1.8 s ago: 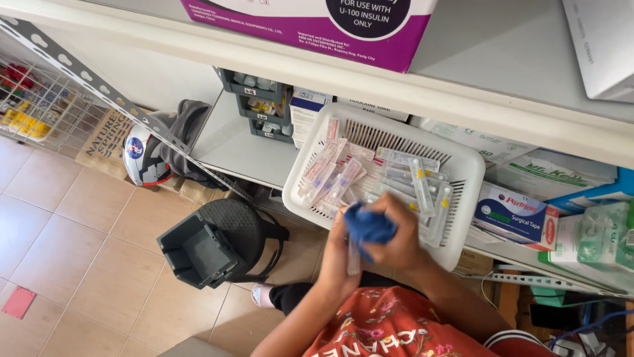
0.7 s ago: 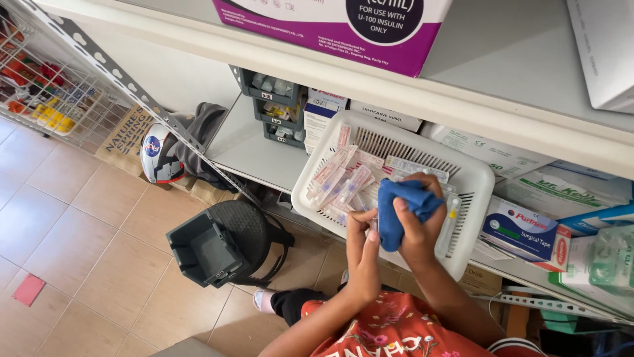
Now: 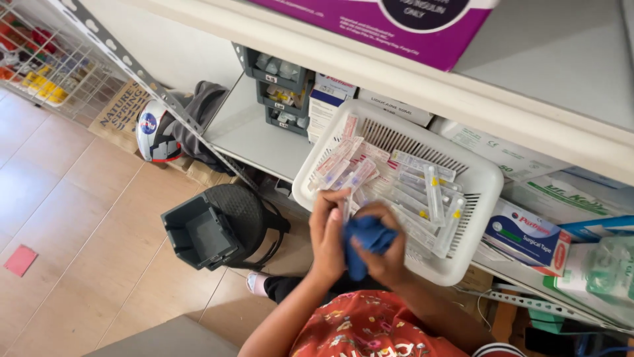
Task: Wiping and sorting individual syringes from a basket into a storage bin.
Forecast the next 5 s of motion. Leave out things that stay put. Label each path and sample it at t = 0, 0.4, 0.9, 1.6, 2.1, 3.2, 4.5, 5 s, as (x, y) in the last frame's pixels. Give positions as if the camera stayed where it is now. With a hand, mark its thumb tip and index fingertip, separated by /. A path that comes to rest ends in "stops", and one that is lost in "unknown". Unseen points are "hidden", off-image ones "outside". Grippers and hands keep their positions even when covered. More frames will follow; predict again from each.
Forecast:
blue cloth: (367, 240) (349, 250) (340, 244) (343, 231) (217, 253) (175, 328) (172, 324) (175, 322)
clear syringe packet with pink print: (346, 208) (325, 206) (317, 212) (318, 229) hidden hidden (173, 296) (155, 302)
left hand: (342, 212)/(349, 197) (326, 207)/(329, 197) (309, 205)/(315, 192) (310, 233)/(322, 206) (195, 259)/(202, 228) (139, 338)/(160, 292) (166, 304)/(181, 273) (153, 323)/(166, 281)
right hand: (351, 240)/(357, 220) (346, 243)/(348, 222) (331, 251)/(336, 225) (325, 228)/(339, 210) (206, 255)/(212, 237) (161, 334)/(160, 315) (167, 331)/(166, 308) (163, 334)/(162, 311)

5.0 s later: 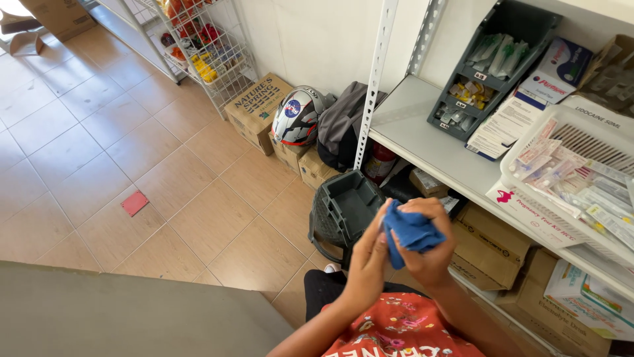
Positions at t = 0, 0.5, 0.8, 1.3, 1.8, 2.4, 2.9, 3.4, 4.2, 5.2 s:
blue cloth: (409, 233) (406, 233) (364, 256) (372, 245) (368, 239) (406, 212) (446, 260) (457, 256) outside (633, 216)
clear syringe packet with pink print: (357, 222) (343, 221) (335, 221) (350, 215) (331, 230) (361, 197) (361, 208) (357, 205) (385, 192) (385, 192)
left hand: (380, 231)/(384, 202) (374, 233)/(376, 202) (322, 219)/(329, 193) (329, 200)/(351, 185) (323, 205)/(325, 197) (361, 187)/(356, 179) (356, 193)/(345, 195) (355, 192)/(357, 199) (572, 170)/(580, 150) (578, 205)/(567, 183)
right hand: (389, 242)/(399, 219) (386, 234)/(396, 218) (358, 259)/(365, 238) (367, 249)/(369, 224) (375, 252)/(364, 230) (402, 222)/(404, 205) (440, 260)/(448, 248) (453, 261)/(459, 251) outside (612, 221)/(611, 199)

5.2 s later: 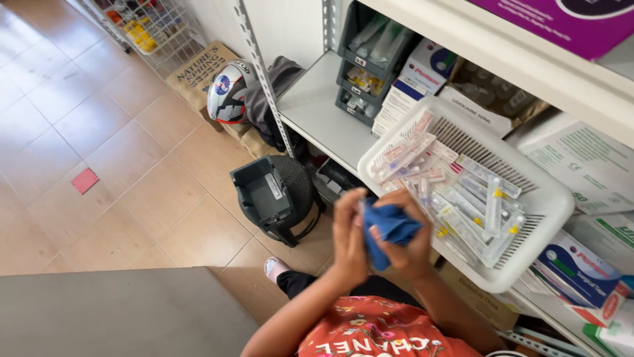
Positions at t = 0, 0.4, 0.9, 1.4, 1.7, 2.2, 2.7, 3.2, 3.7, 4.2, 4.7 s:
blue cloth: (388, 230) (386, 244) (365, 252) (370, 245) (363, 280) (376, 271) (398, 232) (386, 240) (372, 262) (373, 283) (375, 270)
clear syringe packet with pink print: (361, 213) (360, 207) (337, 221) (347, 220) (335, 231) (357, 229) (374, 257) (365, 262) (345, 232) (340, 239) (339, 233)
left hand: (356, 218)/(356, 195) (352, 212)/(359, 183) (325, 230)/(335, 197) (329, 233)/(343, 189) (321, 236)/(337, 196) (344, 234)/(360, 200) (351, 244)/(373, 204) (339, 249)/(360, 207) (327, 242)/(348, 200) (323, 245)/(345, 200) (326, 245)/(331, 196)
right hand: (370, 234)/(376, 214) (378, 242)/(378, 221) (355, 257)/(354, 239) (360, 256)/(361, 234) (355, 279)/(356, 257) (365, 271)/(366, 255) (377, 251)/(383, 229) (371, 244)/(376, 225) (364, 263)/(368, 241) (367, 280)/(365, 255) (362, 272)/(362, 250)

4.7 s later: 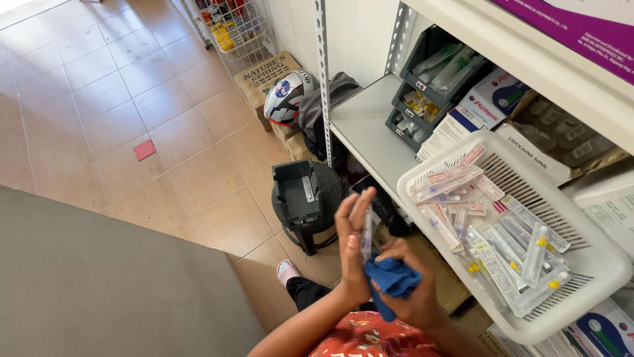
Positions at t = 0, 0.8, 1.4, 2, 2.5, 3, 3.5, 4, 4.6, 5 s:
blue cloth: (392, 280) (410, 268) (394, 268) (421, 248) (424, 256) (425, 253) (429, 247) (428, 241) (413, 242) (417, 238)
clear syringe packet with pink print: (368, 233) (384, 229) (371, 222) (393, 237) (400, 242) (399, 242) (393, 252) (400, 230) (396, 242) (393, 251)
left hand: (354, 240)/(366, 197) (382, 238)/(383, 221) (370, 229)/(373, 207) (389, 247)/(394, 225) (397, 255)/(399, 224) (402, 252)/(400, 227) (393, 235)/(398, 224) (396, 234)/(403, 212) (387, 241)/(401, 200) (386, 253)/(406, 214)
right hand: (379, 279)/(383, 257) (402, 264)/(411, 246) (382, 264)/(387, 248) (403, 251)/(409, 235) (408, 257)/(412, 241) (409, 256)/(415, 238) (413, 249)/(422, 228) (407, 242)/(420, 228) (399, 242)/(418, 226) (404, 239)/(421, 223)

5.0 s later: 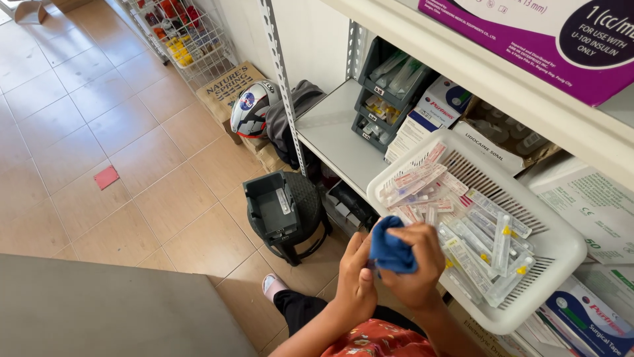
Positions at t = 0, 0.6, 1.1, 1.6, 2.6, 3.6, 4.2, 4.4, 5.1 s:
blue cloth: (392, 248) (371, 273) (378, 270) (389, 261) (401, 252) (382, 272) (385, 265) (407, 257) (394, 270)
clear syringe packet with pink print: (371, 264) (350, 231) (355, 241) (363, 266) (377, 262) (352, 238) (355, 224) (375, 237) (374, 231)
left hand: (362, 268)/(380, 223) (345, 229)/(353, 204) (345, 235)/(360, 208) (356, 237)/(373, 212) (367, 266)/(384, 221) (341, 224)/(366, 203) (351, 235)/(371, 217) (368, 244)/(383, 218) (371, 245)/(373, 210)
right hand: (380, 249)/(394, 232) (366, 273)/(372, 254) (367, 274)/(374, 253) (374, 267)/(381, 251) (387, 251)/(399, 234) (369, 269)/(379, 257) (370, 269)/(378, 250) (399, 248)/(407, 238) (382, 265)/(390, 253)

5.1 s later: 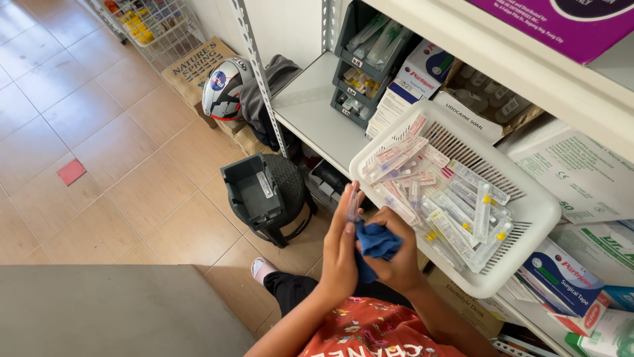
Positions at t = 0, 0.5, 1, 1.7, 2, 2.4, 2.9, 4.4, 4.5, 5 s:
blue cloth: (375, 246) (361, 235) (292, 197) (288, 203) (287, 220) (302, 210) (309, 218) (471, 241) (448, 245) (385, 246)
clear syringe packet with pink print: (354, 208) (346, 197) (287, 155) (272, 195) (258, 190) (249, 195) (249, 176) (269, 188) stops
clear syringe packet with pink print: hidden hidden hidden hidden hidden hidden hidden (428, 208) (427, 211) (368, 212)
left hand: (352, 223)/(351, 187) (332, 235)/(341, 185) (275, 162)/(297, 143) (269, 193)/(275, 192) (260, 192)/(259, 190) (242, 194)/(240, 191) (255, 181)/(256, 182) (420, 189)/(433, 186) (416, 194)/(418, 186) (359, 208)/(370, 207)
right hand: (364, 242)/(371, 230) (348, 235)/(363, 216) (291, 202)/(293, 182) (281, 201)/(289, 191) (283, 225)/(288, 215) (295, 213)/(302, 204) (304, 210)/(317, 205) (476, 238)/(468, 225) (458, 239)/(456, 224) (378, 245)/(391, 223)

